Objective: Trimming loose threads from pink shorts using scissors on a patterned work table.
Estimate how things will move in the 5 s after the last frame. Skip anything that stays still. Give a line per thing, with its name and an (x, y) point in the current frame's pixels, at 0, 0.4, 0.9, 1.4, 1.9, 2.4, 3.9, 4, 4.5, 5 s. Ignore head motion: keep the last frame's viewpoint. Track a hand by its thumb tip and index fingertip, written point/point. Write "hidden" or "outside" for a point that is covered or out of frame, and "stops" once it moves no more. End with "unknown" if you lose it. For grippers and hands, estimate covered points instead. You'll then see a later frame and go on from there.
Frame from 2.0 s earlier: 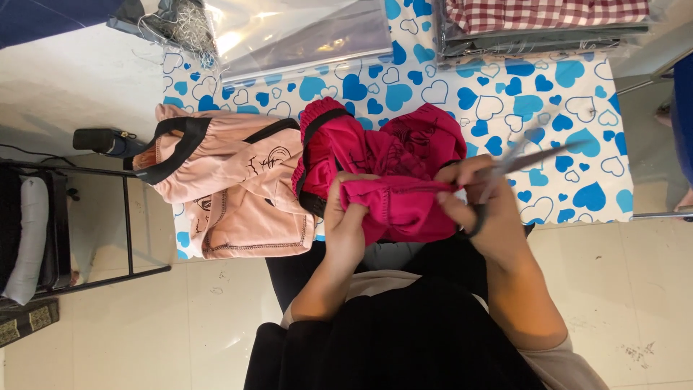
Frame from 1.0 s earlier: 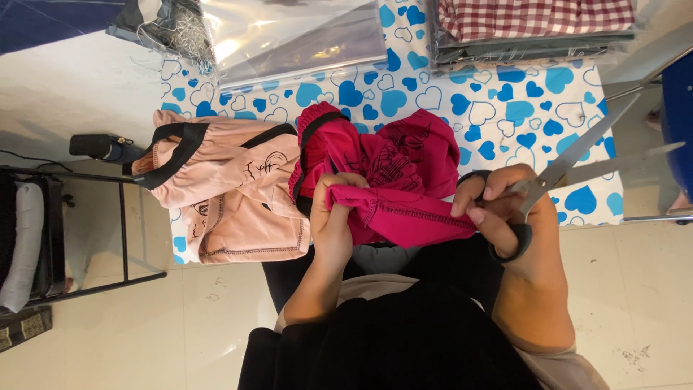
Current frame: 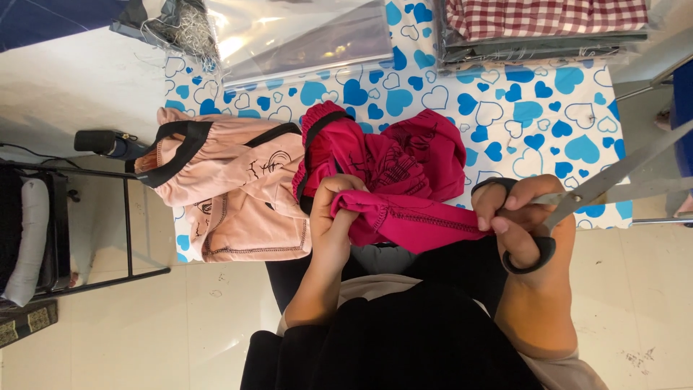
magenta shorts with black trim: (387, 175) (384, 175) (391, 169) (395, 166) (394, 172) (390, 192) (396, 172) (396, 173) (412, 172) (419, 172)
black-handled scissors: (575, 198) (567, 198) (572, 173) (495, 224) (668, 193) (491, 160) (574, 166) (501, 181) (448, 187) (491, 198)
left hand: (357, 202)/(353, 196) (359, 210)/(342, 177) (418, 207)/(425, 215) (405, 202)/(416, 221) (392, 196)/(415, 196) (327, 202)/(345, 198) (304, 165)/(330, 143) (306, 164)/(334, 150) (398, 191)/(386, 162) (408, 198)/(402, 172)
right hand: (497, 216)/(514, 205) (489, 214)/(506, 204) (489, 180)/(514, 172) (422, 224)/(453, 210) (634, 176)/(623, 160) (451, 188)/(469, 166) (488, 159)/(529, 153) (430, 182)/(474, 173) (404, 182)/(433, 181) (448, 216)/(474, 167)

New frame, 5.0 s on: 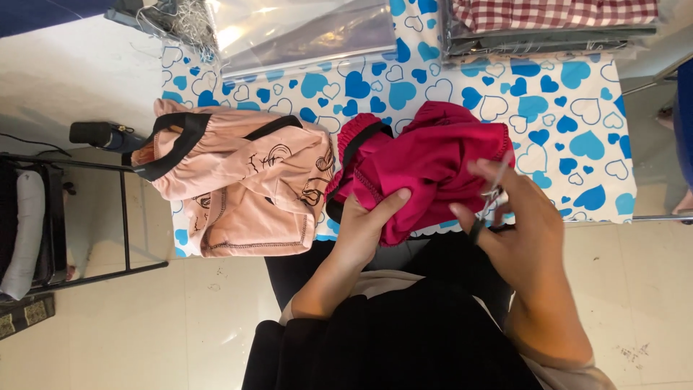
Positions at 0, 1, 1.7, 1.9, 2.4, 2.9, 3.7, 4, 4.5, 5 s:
magenta shorts with black trim: (420, 168) (417, 169) (419, 173) (422, 172) (417, 175) (407, 175) (405, 169) (410, 167) (412, 170) (412, 173)
black-handled scissors: (493, 195) (456, 191) (668, 145) (683, 176) (558, 180) (538, 169) (579, 171) (533, 161) (475, 206) (474, 204)
left hand: (409, 194)/(402, 168) (411, 201)/(410, 177) (407, 198)/(385, 220) (406, 198)/(388, 206) (388, 199)/(386, 183) (369, 214)/(381, 205) (341, 184)/(341, 166) (445, 177)/(410, 122) (433, 201)/(419, 173) (399, 185)/(391, 188)
right hand: (448, 212)/(476, 163) (497, 184)/(468, 159) (613, 187)/(595, 160) (684, 170)/(675, 148) (489, 193)/(509, 173) (474, 176)/(497, 159) (511, 160)/(541, 150) (482, 172)/(503, 158) (445, 229)/(460, 191) (464, 234)/(482, 184)

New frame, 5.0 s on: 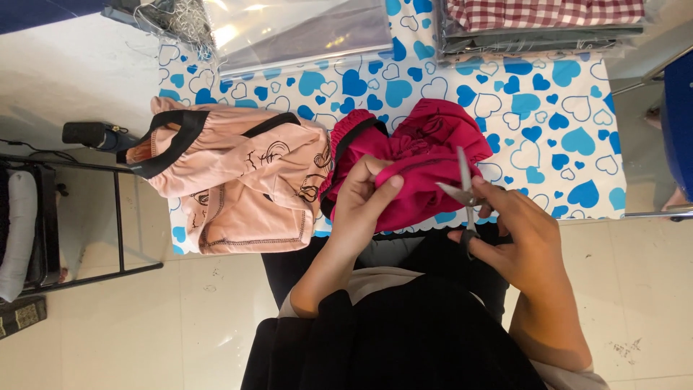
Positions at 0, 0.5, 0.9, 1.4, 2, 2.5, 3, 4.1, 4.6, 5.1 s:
black-handled scissors: (470, 199) (444, 197) (451, 193) (457, 193) (463, 189) (464, 186) (459, 189) (451, 191) (450, 189) (455, 186)
left hand: (396, 181)/(389, 184) (394, 180)/(398, 179) (398, 178)/(406, 177) (401, 182)/(413, 172) stops
right hand: (460, 229)/(477, 179) (459, 222)/(464, 177) (468, 213)/(474, 173) (477, 210)/(483, 177) (491, 199)/(488, 172) (486, 192)/(484, 170) (471, 217)/(479, 168) (458, 214)/(470, 169) (464, 218)/(470, 173) (470, 206)/(468, 172)

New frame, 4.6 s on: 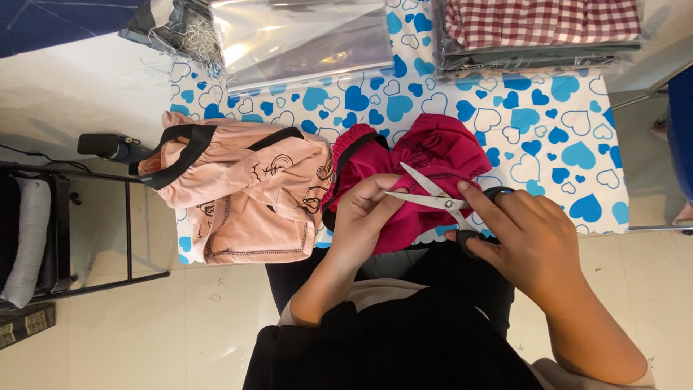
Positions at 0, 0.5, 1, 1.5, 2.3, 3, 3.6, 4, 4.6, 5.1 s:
black-handled scissors: (448, 204) (453, 201) (465, 204) (451, 203) (453, 201) (453, 201) (456, 198) (613, 176) (515, 189) (494, 191)
left hand: (399, 196)/(409, 182) (400, 195)/(409, 185) (398, 195)/(405, 187) (396, 197)/(406, 190) (403, 195)/(410, 186) (403, 198)/(408, 192) (404, 195)/(409, 185) (400, 192)/(406, 186) (354, 187)/(365, 180) (327, 175)/(334, 173)
right hand: (462, 232)/(467, 188) (468, 220)/(465, 187) (454, 240)/(471, 184) (453, 230)/(469, 179) (468, 216)/(472, 180) (477, 219)/(473, 179) (477, 201)/(473, 177) (548, 199)/(572, 166) (450, 211)/(487, 190) (432, 208)/(461, 186)

